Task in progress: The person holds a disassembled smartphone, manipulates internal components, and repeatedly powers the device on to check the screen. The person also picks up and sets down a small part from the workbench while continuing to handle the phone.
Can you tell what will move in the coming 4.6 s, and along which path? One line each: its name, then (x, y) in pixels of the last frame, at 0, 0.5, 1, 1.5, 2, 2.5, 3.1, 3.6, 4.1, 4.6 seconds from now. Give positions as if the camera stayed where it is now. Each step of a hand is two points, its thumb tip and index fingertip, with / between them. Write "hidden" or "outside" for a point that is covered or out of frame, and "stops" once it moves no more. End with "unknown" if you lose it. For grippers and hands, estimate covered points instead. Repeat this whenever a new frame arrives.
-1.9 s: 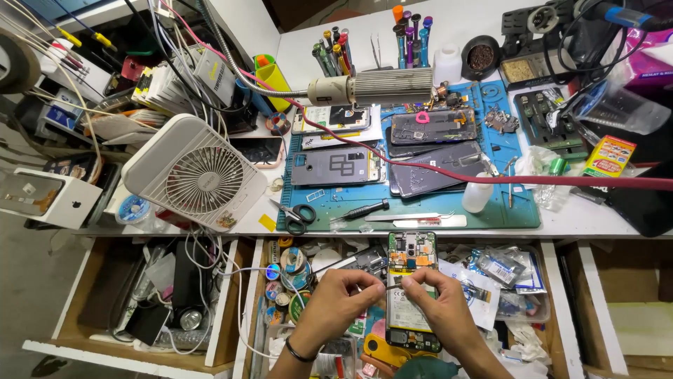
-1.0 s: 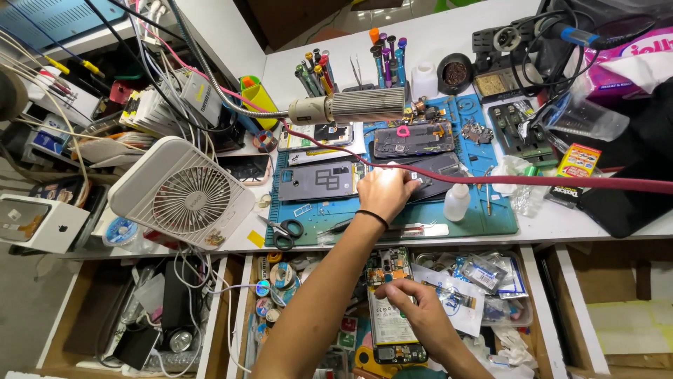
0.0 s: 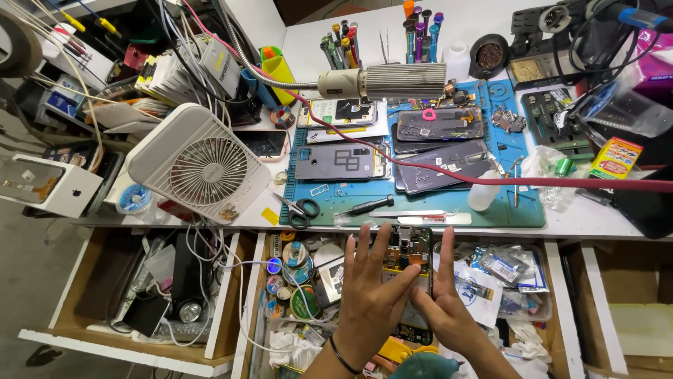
disassembled OPPO smartphone: (410, 284) (412, 288) (409, 290) (407, 292) (408, 288) (402, 290) (401, 292) (406, 288) (417, 286) (422, 294)
left hand: (418, 278)/(419, 269) (410, 279)/(407, 269) (411, 279)/(412, 270) (405, 268)/(416, 254) (411, 280)/(412, 264) (412, 274)/(358, 222) (411, 276)/(362, 223) (411, 277)/(353, 230) (415, 305)/(412, 279) (409, 298)/(413, 284)
right hand: (412, 286)/(449, 230) (411, 287)/(444, 232) (415, 289)/(446, 227) (412, 291)/(441, 230) (412, 289)/(444, 232) (407, 292)/(441, 236) (406, 292)/(436, 235) (414, 288)/(442, 228) (418, 278)/(428, 234) (422, 278)/(415, 241)

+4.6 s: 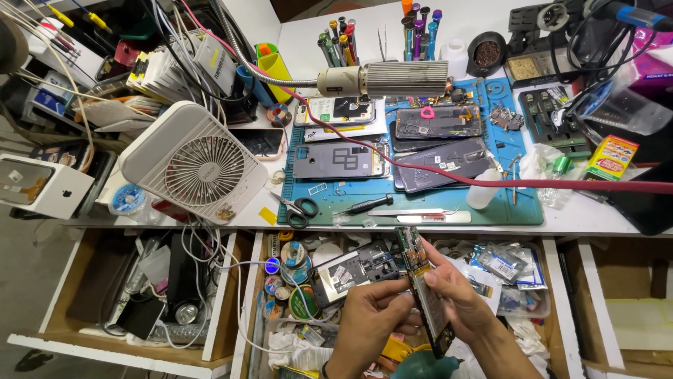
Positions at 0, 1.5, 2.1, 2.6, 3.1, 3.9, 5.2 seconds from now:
left hand: (413, 296)/(416, 282) (424, 279)/(422, 279) (401, 287)/(402, 266) (401, 283)/(403, 265) (398, 276)/(396, 271) (400, 278)/(401, 269) (415, 282)/(403, 256)
right hand: (425, 275)/(416, 239) (412, 283)/(433, 233) (415, 280)/(443, 231) stops

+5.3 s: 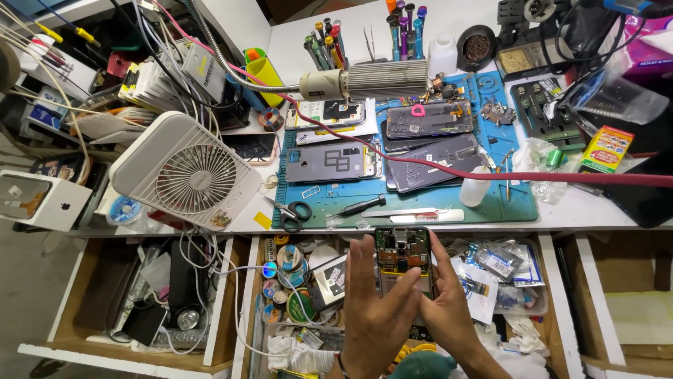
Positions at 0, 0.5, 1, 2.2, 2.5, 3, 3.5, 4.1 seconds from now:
left hand: (415, 289)/(417, 269) (412, 281)/(411, 278) (406, 284)/(401, 284) (387, 274)/(378, 256) (389, 277)/(376, 257) (388, 274)/(377, 255) (395, 281)/(409, 262) (399, 277)/(403, 260)

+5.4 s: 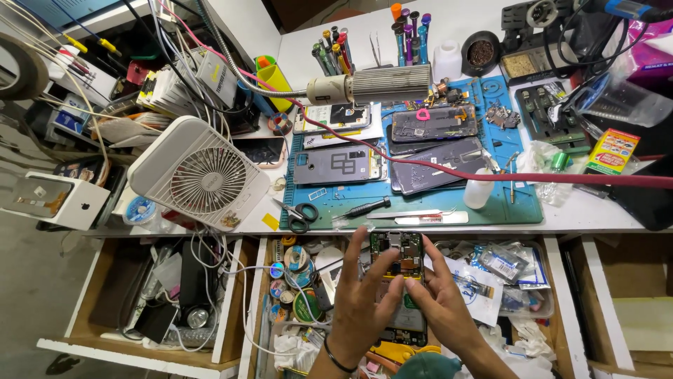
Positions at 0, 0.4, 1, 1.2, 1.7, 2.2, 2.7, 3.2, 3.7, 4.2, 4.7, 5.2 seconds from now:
left hand: (400, 279)/(395, 252) (392, 278)/(393, 270) (400, 280)/(401, 263) (403, 272)/(389, 253) (388, 282)/(365, 254) (396, 276)/(368, 250) (401, 276)/(354, 237) (404, 279)/(353, 239) (408, 279)/(356, 236) (401, 277)/(343, 235) (406, 294)/(409, 276) (404, 292)/(411, 276)

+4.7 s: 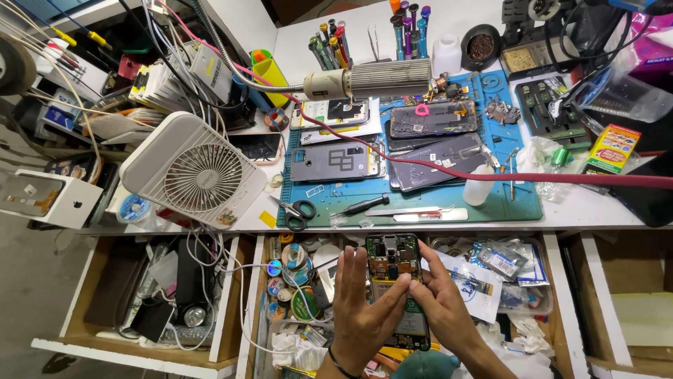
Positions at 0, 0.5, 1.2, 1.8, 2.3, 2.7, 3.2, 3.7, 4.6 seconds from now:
disassembled OPPO smartphone: (399, 292) (399, 293) (397, 294) (407, 282) (416, 302) (417, 307) (413, 306) (409, 304) (411, 297)
left hand: (405, 293)/(408, 275) (403, 292)/(410, 276) (405, 276)/(355, 225) (394, 302)/(392, 270) (402, 304)/(406, 292) (401, 306)/(404, 302) (395, 309)/(399, 306) (391, 308)/(396, 307) (391, 302)/(397, 300)
right hand: (412, 281)/(417, 241) (412, 275)/(416, 240) (411, 277)/(416, 243) (413, 268)/(423, 231) (417, 285)/(405, 237) stops

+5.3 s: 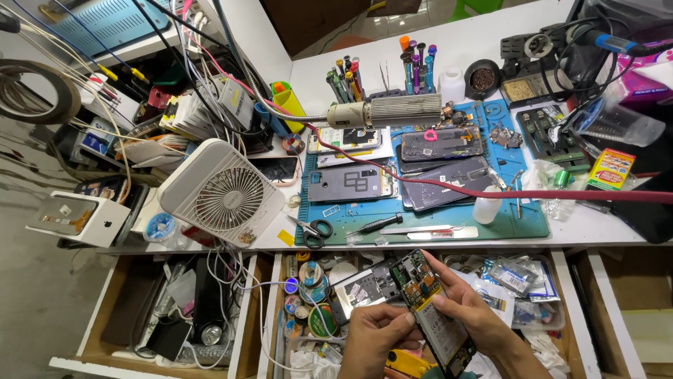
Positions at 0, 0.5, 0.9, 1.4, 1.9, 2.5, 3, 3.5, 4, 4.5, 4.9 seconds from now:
disassembled OPPO smartphone: (433, 313) (433, 314) (433, 314) (433, 313) (480, 300) (420, 288) (410, 283) (413, 277) (415, 274) (400, 274) (403, 274)
left hand: (413, 314)/(419, 314) (415, 315)/(419, 316) (414, 317)/(420, 319) (416, 317)/(421, 318) (422, 326)/(432, 315) (397, 316)/(398, 293) (424, 331)/(411, 282) (422, 312)/(428, 274) (424, 299)/(431, 276) (396, 298)/(376, 266) (395, 292)/(382, 256)
right hand: (432, 296)/(421, 251) (433, 297)/(422, 252) (432, 298)/(421, 253) (434, 297)/(421, 252) (480, 286)/(434, 243) (429, 286)/(435, 255) (418, 290)/(423, 265) (422, 294)/(416, 274) (423, 317)/(428, 269) (421, 317)/(419, 272) (473, 299)/(486, 271)

